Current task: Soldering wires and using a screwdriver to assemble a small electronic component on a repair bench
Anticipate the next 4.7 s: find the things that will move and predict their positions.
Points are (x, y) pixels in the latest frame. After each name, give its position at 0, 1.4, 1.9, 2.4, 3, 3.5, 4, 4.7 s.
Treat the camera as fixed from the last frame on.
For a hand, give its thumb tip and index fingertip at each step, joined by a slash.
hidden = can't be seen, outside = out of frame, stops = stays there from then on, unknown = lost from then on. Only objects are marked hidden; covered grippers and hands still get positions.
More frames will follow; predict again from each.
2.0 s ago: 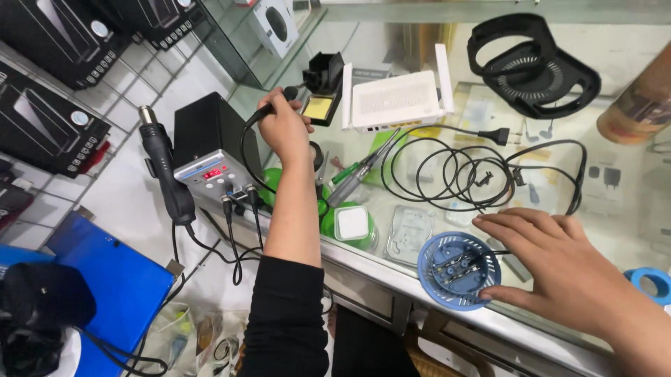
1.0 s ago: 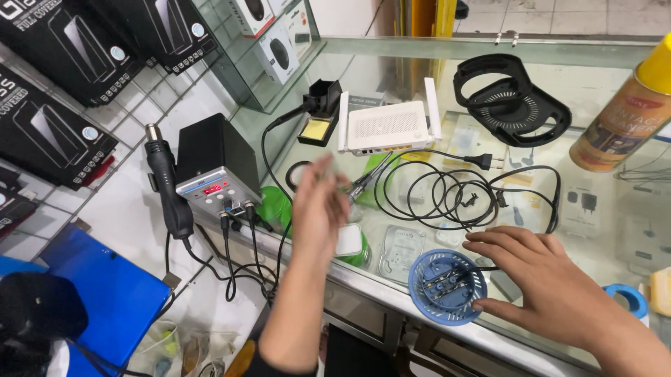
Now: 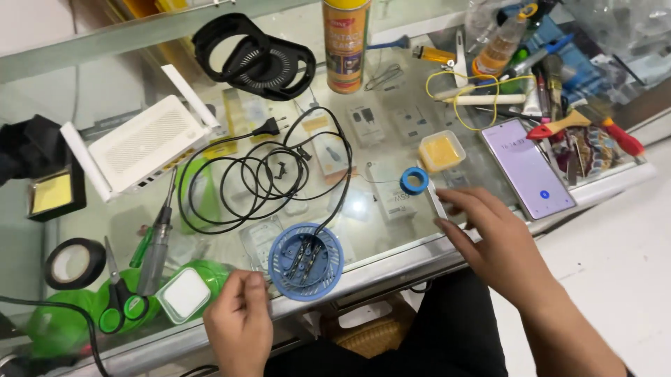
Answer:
blue solder spool: (414, 181) (427, 247) (413, 259) (398, 275) (384, 291) (383, 300) (399, 103) (393, 108)
left hand: (253, 277)/(261, 296) (434, 276)/(435, 265) (437, 292)/(422, 293) (404, 277)/(392, 258) (370, 283)/(359, 269) (319, 318)/(309, 293) (253, 290)/(236, 280) (254, 291)/(240, 276)
right hand: (439, 223)/(436, 194) (443, 262)/(442, 224) (430, 275)/(421, 251) (411, 292)/(409, 228) (390, 297)/(385, 281) (402, 315)/(437, 287) (402, 118)/(398, 88) (444, 199)/(436, 182)

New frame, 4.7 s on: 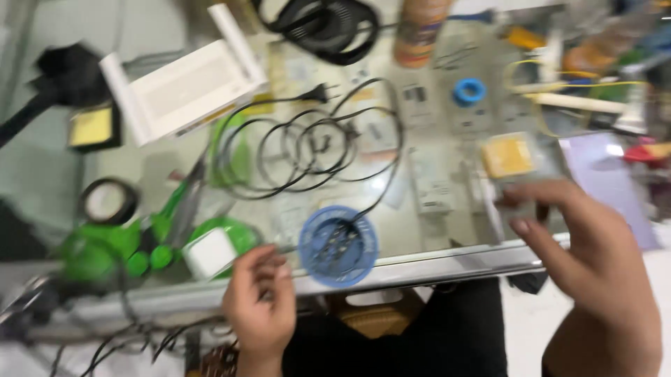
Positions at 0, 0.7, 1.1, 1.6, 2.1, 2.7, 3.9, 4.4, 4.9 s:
left hand: (281, 268)/(269, 250) (361, 269)/(303, 233) (366, 274)/(311, 252) (360, 258)/(332, 245) (360, 256)/(331, 231) (361, 258)/(327, 240) (360, 265)/(334, 240) (358, 256)/(344, 234) (358, 257)/(331, 223)
right hand: (516, 216)/(510, 193) (385, 275)/(377, 248) (389, 232)/(383, 216) (370, 254)/(371, 232) (369, 251)/(370, 233) stops

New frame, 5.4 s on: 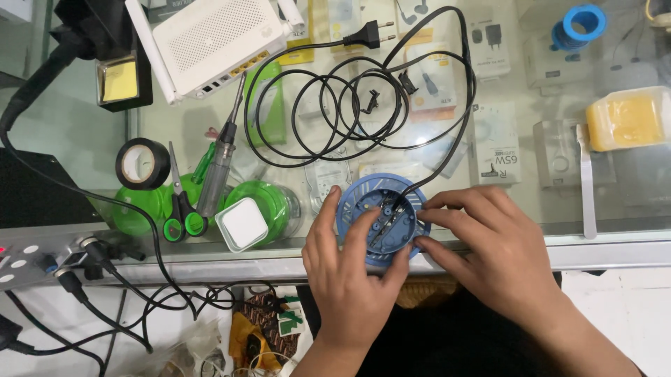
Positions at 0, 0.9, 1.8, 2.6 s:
round blue plastic base with power cord: (383, 220) (376, 225) (374, 233) (428, 229)
left hand: (406, 241)/(375, 211) (317, 255)/(317, 247) (408, 250)/(349, 204) (306, 259)/(299, 224)
right hand: (417, 236)/(423, 213) (427, 232)/(423, 213) (435, 211)/(405, 190) outside/(538, 372)

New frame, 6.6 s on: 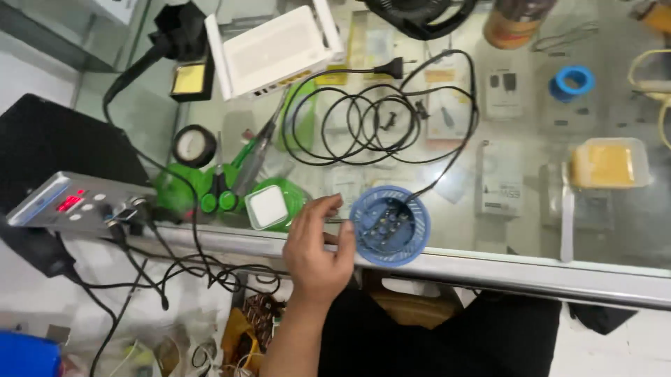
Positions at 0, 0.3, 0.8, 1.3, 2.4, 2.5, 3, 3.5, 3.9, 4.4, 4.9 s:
round blue plastic base with power cord: (389, 226) (354, 233) (358, 230) (366, 229) (387, 240) stops
dark-handled screwdriver: (260, 145) (260, 145) (260, 145) (260, 145) (234, 149) (207, 136) (286, 196) (291, 193) (302, 191) (310, 194) (313, 193)
small black plastic clamp: (421, 109) (421, 109) (421, 109) (421, 109) (421, 109) (421, 109) (421, 109) (420, 180) (439, 216) (379, 215) (373, 245)
left hand: (346, 220)/(340, 199) (368, 262)/(333, 210) (379, 257)/(339, 207) (376, 257)/(338, 205) (236, 159)/(222, 154) (216, 147)/(200, 139) (280, 199)/(297, 184) (291, 203)/(308, 184) (302, 195)/(318, 193) (313, 194)/(327, 198) (317, 194)/(331, 197)

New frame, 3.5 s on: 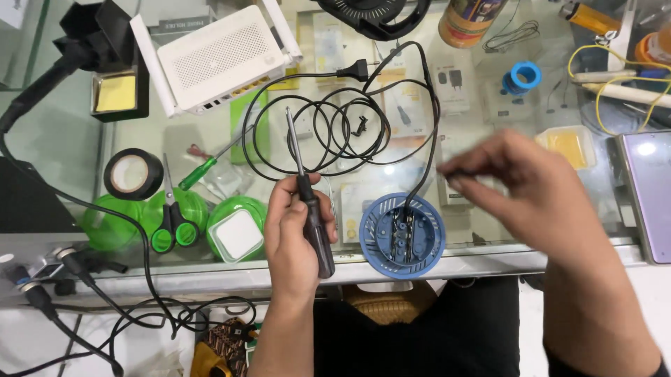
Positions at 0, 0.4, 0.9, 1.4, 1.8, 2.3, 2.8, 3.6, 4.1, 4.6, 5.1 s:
dark-handled screwdriver: (307, 196) (322, 193) (333, 196) (336, 195) (337, 195) (339, 196) (368, 203) stops
small black plastic clamp: (451, 173) (467, 209) (412, 214) (405, 246) (406, 249) (404, 246) (404, 244) (402, 248) stops
left hand: (302, 206)/(318, 183) (319, 197)/(333, 193) (333, 195)/(343, 198) (336, 195)/(346, 196) (340, 197)/(348, 196) (343, 198)/(350, 197) (386, 227)/(370, 204) stops
right hand: (455, 185)/(461, 170) (476, 217)/(479, 212) (436, 226)/(416, 210) (417, 249)/(412, 242) (411, 251)/(417, 250) (429, 249)/(411, 248) (414, 249)/(417, 244) (411, 255)/(419, 248) (404, 252)/(412, 247) (405, 251)/(413, 248) (411, 253)/(407, 251)

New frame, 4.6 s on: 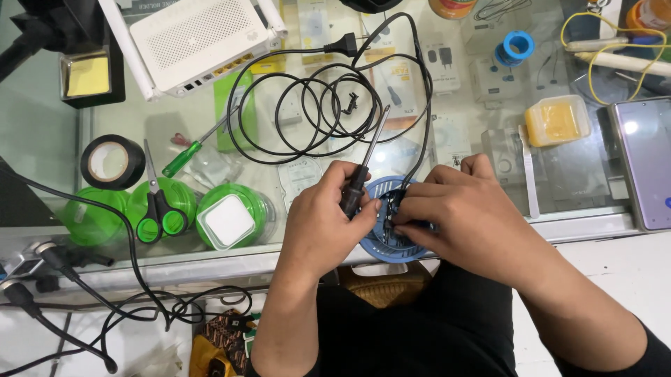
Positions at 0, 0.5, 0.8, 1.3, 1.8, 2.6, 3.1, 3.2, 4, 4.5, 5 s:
dark-handled screwdriver: (358, 181) (356, 181) (356, 182) (256, 268) (253, 246) (260, 237) (261, 233) (261, 235) (264, 233) (263, 236) (259, 228)
tiny screw: hidden hidden hidden hidden hidden (453, 166) (386, 227) (386, 224) (386, 231) stops
left hand: (375, 205)/(362, 182) (375, 205)/(362, 182) (375, 206)/(360, 182) (249, 259)/(267, 222) (239, 229)/(263, 234) (250, 223)/(271, 227) (254, 229)/(274, 231) (254, 230)/(275, 231) (257, 230)/(276, 231) (257, 228)/(276, 226) (256, 238)/(226, 209)
right hand: (399, 229)/(407, 226) (405, 230)/(401, 228) (423, 225)/(404, 215) (452, 199)/(441, 182) (391, 103)/(376, 103) (463, 167)/(454, 161) (399, 230)/(388, 228) (397, 227)/(386, 224) (397, 239)/(390, 237) (402, 239)/(383, 235) (395, 283)/(415, 201)

